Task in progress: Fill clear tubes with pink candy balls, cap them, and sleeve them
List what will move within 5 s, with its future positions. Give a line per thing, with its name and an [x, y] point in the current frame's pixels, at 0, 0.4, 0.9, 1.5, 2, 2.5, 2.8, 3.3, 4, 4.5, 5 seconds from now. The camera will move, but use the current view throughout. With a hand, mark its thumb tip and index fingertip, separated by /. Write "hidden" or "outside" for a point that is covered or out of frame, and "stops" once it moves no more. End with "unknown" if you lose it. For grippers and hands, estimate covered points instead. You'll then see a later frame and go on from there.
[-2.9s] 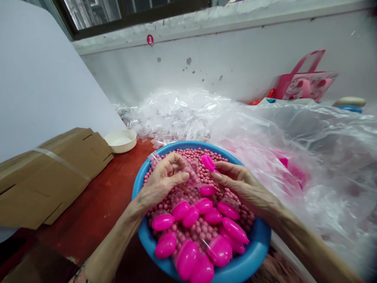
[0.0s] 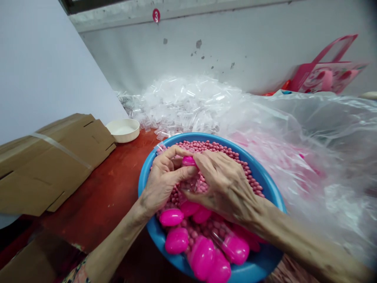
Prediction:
clear tube of pink candy balls: [188, 179] [193, 179] [191, 177] [189, 179] [188, 174] [196, 177] hidden hidden hidden hidden hidden
bright pink flip cap: [188, 161] [200, 160] [193, 159] [192, 159] [188, 157] [198, 163] [194, 169] [202, 181] [206, 188] [197, 185] [190, 174]
left hand: [202, 167]/[193, 158] [205, 170]/[195, 149] [202, 169]/[198, 152] [201, 165]/[193, 157] [197, 162]/[186, 151] [187, 137]/[196, 152] [208, 133]/[216, 164] [226, 143]/[227, 174] [212, 144]/[222, 165] [198, 144]/[207, 163] unknown
right hand: [189, 180]/[191, 168] [218, 155]/[220, 153] [197, 176]/[190, 158] [190, 188]/[193, 153] [184, 176]/[182, 169] [195, 174]/[185, 162] [201, 171]/[193, 169] [209, 177]/[198, 184] [206, 197]/[191, 174] [203, 190]/[184, 175] [195, 180]/[182, 178]

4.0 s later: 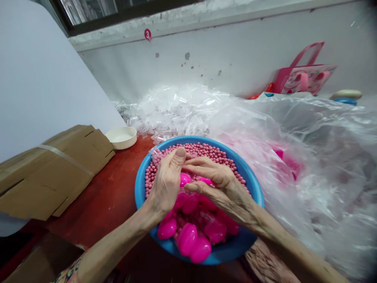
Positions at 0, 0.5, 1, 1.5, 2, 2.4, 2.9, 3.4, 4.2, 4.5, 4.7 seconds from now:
bright pink flip cap: [184, 179] [179, 179] [175, 171] [171, 178] [178, 182] [187, 181] [191, 182] [199, 184] [193, 180] [197, 173] [197, 162]
left hand: [187, 144]/[199, 161] [179, 145]/[190, 161] unknown
right hand: [185, 187]/[172, 169] [184, 181]/[168, 170] [179, 175]/[167, 173] [174, 180]/[166, 183] [183, 185]/[172, 173] [190, 187]/[181, 178] [201, 181]/[195, 174] [209, 184]/[204, 176] [205, 186]/[200, 175] [194, 175]/[189, 168] [193, 164]/[188, 162]

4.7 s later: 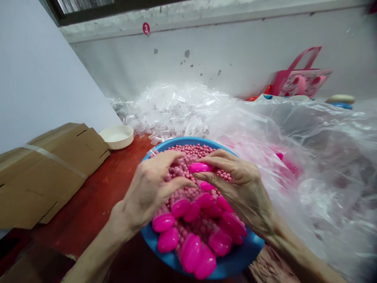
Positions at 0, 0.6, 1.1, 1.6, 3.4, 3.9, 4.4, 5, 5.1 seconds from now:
clear tube of pink candy balls: [199, 178] [191, 182] [186, 184] stops
bright pink flip cap: [200, 167] [185, 192] stops
clear tube of pink candy balls: hidden [166, 173] [166, 173] [174, 173] [178, 173] [176, 174] stops
handful of bright pink flip caps: hidden hidden hidden hidden [309, 166] [309, 166] [327, 161] [360, 152] [375, 136]
left hand: [188, 175]/[185, 162] [161, 174]/[164, 170] [168, 177]/[170, 169] [180, 173]/[177, 172] [184, 172]/[182, 172] stops
right hand: [197, 171]/[191, 168] [185, 195]/[180, 198] [226, 171]/[221, 175] [229, 179]/[216, 170] unknown

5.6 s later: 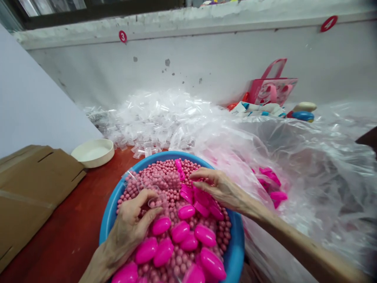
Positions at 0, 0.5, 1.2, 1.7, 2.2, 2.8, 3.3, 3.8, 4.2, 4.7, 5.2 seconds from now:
clear tube of pink candy balls: [157, 204] [158, 202] [173, 201] [167, 209] [170, 214] [171, 209] [170, 210] [168, 202] [166, 211] [170, 206] [170, 206]
bright pink flip cap: [180, 168] [173, 169] [181, 179] [165, 197] [171, 200] [173, 195] [170, 191] [169, 186] [168, 192] [174, 191] [174, 190]
left hand: [158, 205]/[159, 203] [161, 204]/[162, 200] [177, 203]/[176, 198] [176, 207]/[172, 203] [173, 213]/[175, 207] [174, 207]/[183, 198] [172, 205]/[176, 184] [172, 197]/[173, 181] [169, 199]/[171, 189] [168, 199]/[172, 179] [168, 198]/[169, 180]
right hand: [193, 184]/[188, 182] [173, 173]/[174, 168] [179, 183]/[187, 180] [181, 205]/[167, 198] [191, 211]/[172, 203] [187, 203]/[172, 204] [178, 190]/[174, 199] [160, 214]/[170, 183] [162, 207]/[169, 205] [248, 159]/[203, 163] [211, 203]/[200, 164]

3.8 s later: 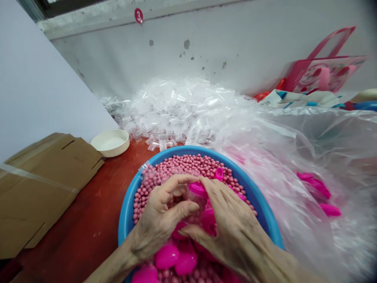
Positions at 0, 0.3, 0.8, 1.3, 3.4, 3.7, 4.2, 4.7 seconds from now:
clear tube of pink candy balls: [194, 207] [190, 216] [195, 211] [195, 211] [182, 207] [149, 226] [160, 232] [158, 231]
bright pink flip cap: [197, 189] [194, 195] [201, 194] [201, 194] [182, 187] [146, 213] [158, 244] [158, 243]
left hand: [199, 202]/[200, 182] [195, 204]/[197, 191] [191, 201]/[198, 180] [192, 201]/[193, 180] [185, 194]/[185, 182] [147, 217]/[149, 210] [146, 247]/[161, 238] [163, 188]/[169, 180]
right hand: [185, 220]/[195, 185] [185, 210]/[193, 209] [322, 165]/[241, 165] [262, 222]/[238, 166] [184, 214]/[181, 185] [228, 183]/[224, 178] [226, 177]/[221, 179] [225, 181]/[212, 175]

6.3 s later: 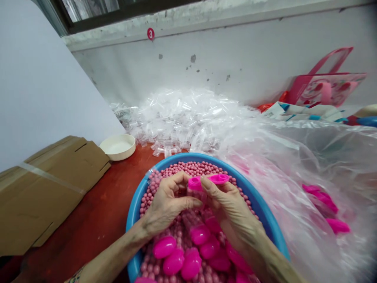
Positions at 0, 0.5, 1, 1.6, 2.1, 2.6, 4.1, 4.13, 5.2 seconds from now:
clear tube of pink candy balls: [195, 199] [191, 205] [186, 202] [182, 206] [184, 200] [183, 206] [181, 209] [181, 209] [180, 203]
bright pink flip cap: [204, 182] [201, 189] [194, 185] [189, 187] [189, 182] [185, 189] [180, 188] [180, 189] [178, 182]
left hand: [206, 203]/[198, 192] [199, 203]/[195, 182] [191, 191]/[188, 177] [188, 193]/[188, 180] [191, 195]/[190, 176] [197, 204]/[197, 199] [191, 198]/[191, 207] [192, 198]/[190, 208] [181, 190]/[182, 167]
right hand: [201, 180]/[201, 181] [195, 185]/[197, 188] [187, 200]/[190, 178] [187, 204]/[188, 183] [188, 203]/[187, 181] [193, 202]/[189, 186] [179, 206]/[186, 204] [179, 207]/[186, 204] [181, 199]/[177, 185]

